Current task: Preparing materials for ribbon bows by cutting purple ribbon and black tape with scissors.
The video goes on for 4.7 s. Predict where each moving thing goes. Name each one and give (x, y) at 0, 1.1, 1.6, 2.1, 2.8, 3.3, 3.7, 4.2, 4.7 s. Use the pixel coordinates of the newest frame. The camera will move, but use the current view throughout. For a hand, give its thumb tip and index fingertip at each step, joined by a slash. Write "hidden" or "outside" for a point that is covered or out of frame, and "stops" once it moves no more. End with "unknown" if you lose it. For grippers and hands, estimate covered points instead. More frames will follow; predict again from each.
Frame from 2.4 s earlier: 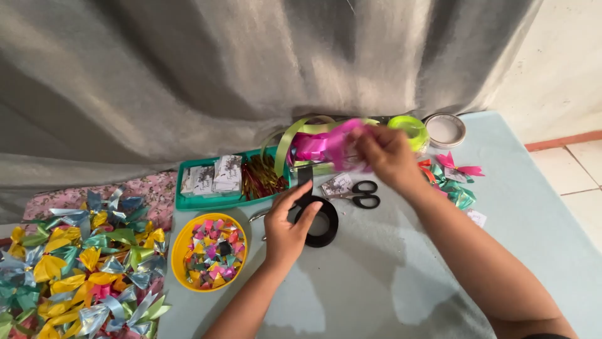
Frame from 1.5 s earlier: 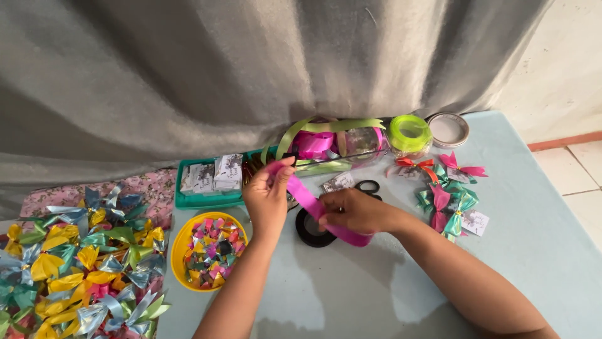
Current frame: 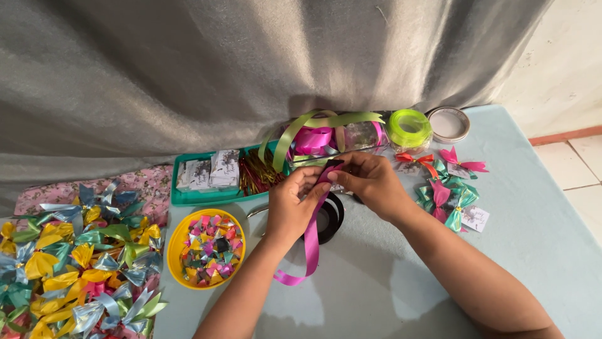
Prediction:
purple ribbon strip: (311, 235) (339, 181) (345, 174) (351, 170) (346, 180) (314, 188) (310, 212) (400, 247) (402, 235)
black ribbon strip: (333, 166) (356, 147) (363, 141) (376, 131) (356, 160) (345, 169) (336, 175) (324, 183) (329, 177)
left hand: (329, 183)/(325, 172) (335, 197)/(336, 193) (319, 209)/(322, 197) (310, 221)/(309, 216) (299, 199)/(295, 190) (308, 205)/(296, 192) (313, 207)/(304, 196) (316, 201)/(311, 187) (307, 186)/(311, 183)
right hand: (327, 177)/(327, 167) (375, 128)/(378, 130) (388, 113)/(392, 116) (404, 108)/(406, 110) (377, 135)/(377, 129) (320, 213)/(311, 184) (321, 199)/(322, 199) (341, 181)/(337, 178) (351, 173)/(348, 178)

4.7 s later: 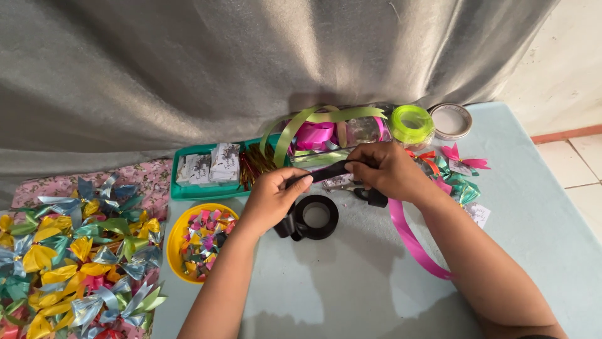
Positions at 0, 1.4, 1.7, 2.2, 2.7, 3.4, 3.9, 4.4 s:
purple ribbon strip: (404, 231) (401, 114) (368, 109) (342, 132) (357, 122) stops
black ribbon strip: (331, 171) (350, 208) (351, 208) (349, 210) (350, 210) (347, 209) (340, 201) (360, 193)
black-handled scissors: (361, 192) (361, 192) (361, 192) (361, 192) (361, 192) (364, 192) (368, 203) (330, 218)
left hand: (309, 181)/(313, 178) (298, 182)/(300, 176) (299, 184)/(302, 178) (303, 184)/(305, 179) (302, 183)/(305, 178) (304, 179)/(305, 175) (299, 175)/(301, 172) (303, 172)/(304, 168)
right hand: (353, 169)/(350, 173) (429, 96)/(425, 94) (390, 111)/(391, 107) (345, 142)/(341, 132) (355, 139)/(359, 122) (376, 189)/(367, 184) (352, 214)/(348, 176) (320, 226)/(318, 209)

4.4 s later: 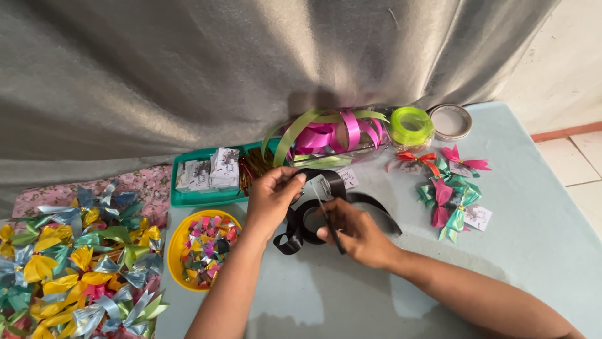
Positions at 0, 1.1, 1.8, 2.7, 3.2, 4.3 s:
black ribbon strip: (359, 198) (362, 187) (363, 189) (361, 198) (357, 199) (318, 188)
black-handled scissors: (330, 224) (334, 211) (333, 210) (329, 227) (331, 226) (333, 219)
left hand: (302, 178)/(303, 173) (314, 185)/(310, 181) (312, 183)/(309, 181) (301, 206)/(314, 201) (300, 205)/(309, 201) (298, 193)/(302, 189)
right hand: (320, 231)/(317, 214) (326, 223)/(322, 205) (326, 225)/(322, 204) (328, 243)/(317, 225) (331, 241)/(319, 224) (329, 235)/(322, 214)

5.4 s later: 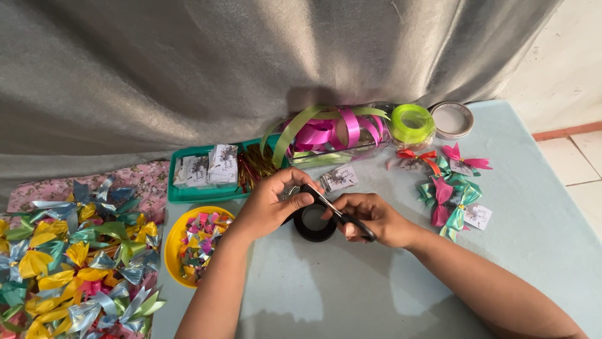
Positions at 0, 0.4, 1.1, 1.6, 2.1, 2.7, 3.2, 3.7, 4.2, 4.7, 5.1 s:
black ribbon strip: (307, 191) (308, 189) (294, 196) (293, 198) (293, 201) (294, 202) (293, 200) (296, 202) (322, 195) (300, 168) (281, 188)
black-handled scissors: (340, 216) (341, 213) (341, 218) (340, 221) (337, 223) (335, 223) (334, 220) (335, 220) (353, 195) (364, 179) (370, 160)
left hand: (317, 197)/(315, 188) (317, 192)/(320, 189) (320, 197)/(321, 196) (322, 200)/(321, 198) (324, 204)/(317, 205) (325, 206)/(318, 208) (322, 206)/(315, 208) (324, 211)/(314, 211) (328, 203)/(329, 194) (301, 180)/(304, 163) (288, 175)/(297, 162)
right hand: (343, 230)/(328, 218) (347, 227)/(329, 217) (350, 233)/(328, 221) (349, 236)/(327, 222) (345, 238)/(326, 223) (345, 241)/(327, 212) (341, 240)/(335, 207) (345, 242)/(336, 205) (363, 211)/(346, 183) (371, 190)/(368, 177) (328, 217)/(333, 198)

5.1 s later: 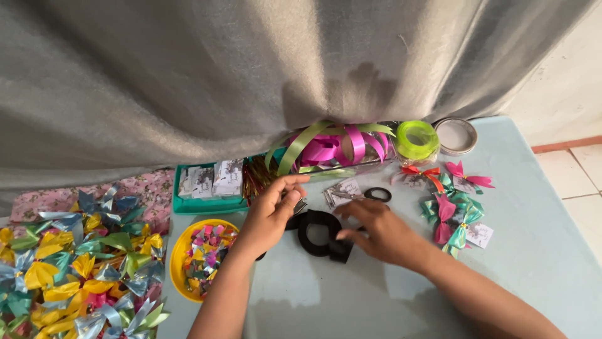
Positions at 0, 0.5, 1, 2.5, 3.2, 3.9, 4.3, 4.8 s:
black ribbon roll: (319, 234) (320, 233) (324, 201) (326, 196) stops
black ribbon strip: (293, 222) (329, 268) (329, 268) (329, 268) (329, 268) (344, 231) (336, 255) (333, 227)
left hand: (295, 193)/(304, 180) (314, 227)/(314, 206) (313, 203)/(305, 182) (317, 201)/(309, 171) (321, 210)/(312, 183) (340, 236)/(338, 223) (333, 226)/(331, 219) (318, 200)/(318, 197)
right hand: (333, 235)/(338, 216) (325, 230)/(327, 209) (340, 199)/(343, 189) (332, 203)/(347, 187) (336, 198)/(350, 207) (351, 223)/(354, 221) (355, 198)/(360, 187) (356, 189)/(352, 204)

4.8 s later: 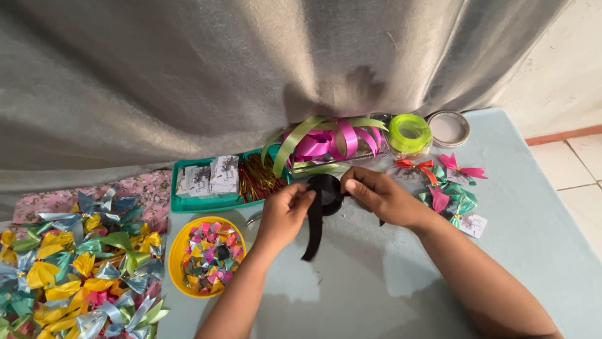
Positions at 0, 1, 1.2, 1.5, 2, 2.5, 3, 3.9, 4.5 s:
black ribbon strip: (316, 212) (320, 194) (322, 195) (321, 197) (325, 200) (328, 200) (326, 192) (315, 189) (324, 187)
left hand: (312, 195)/(312, 192) (310, 188)/(309, 186) (311, 190)/(309, 187) (311, 188)/(310, 182) (326, 198)/(317, 185) (326, 199)/(317, 188) (325, 201)/(317, 182) (323, 193)/(313, 185) (319, 196)/(315, 185)
right hand: (347, 182)/(345, 197) (332, 194)/(332, 197) (329, 195)/(329, 200) (328, 198)/(332, 198) (326, 193)/(331, 163) (336, 194)/(325, 191) (340, 191)/(330, 175) (326, 205)/(323, 193) (335, 187)/(334, 187)

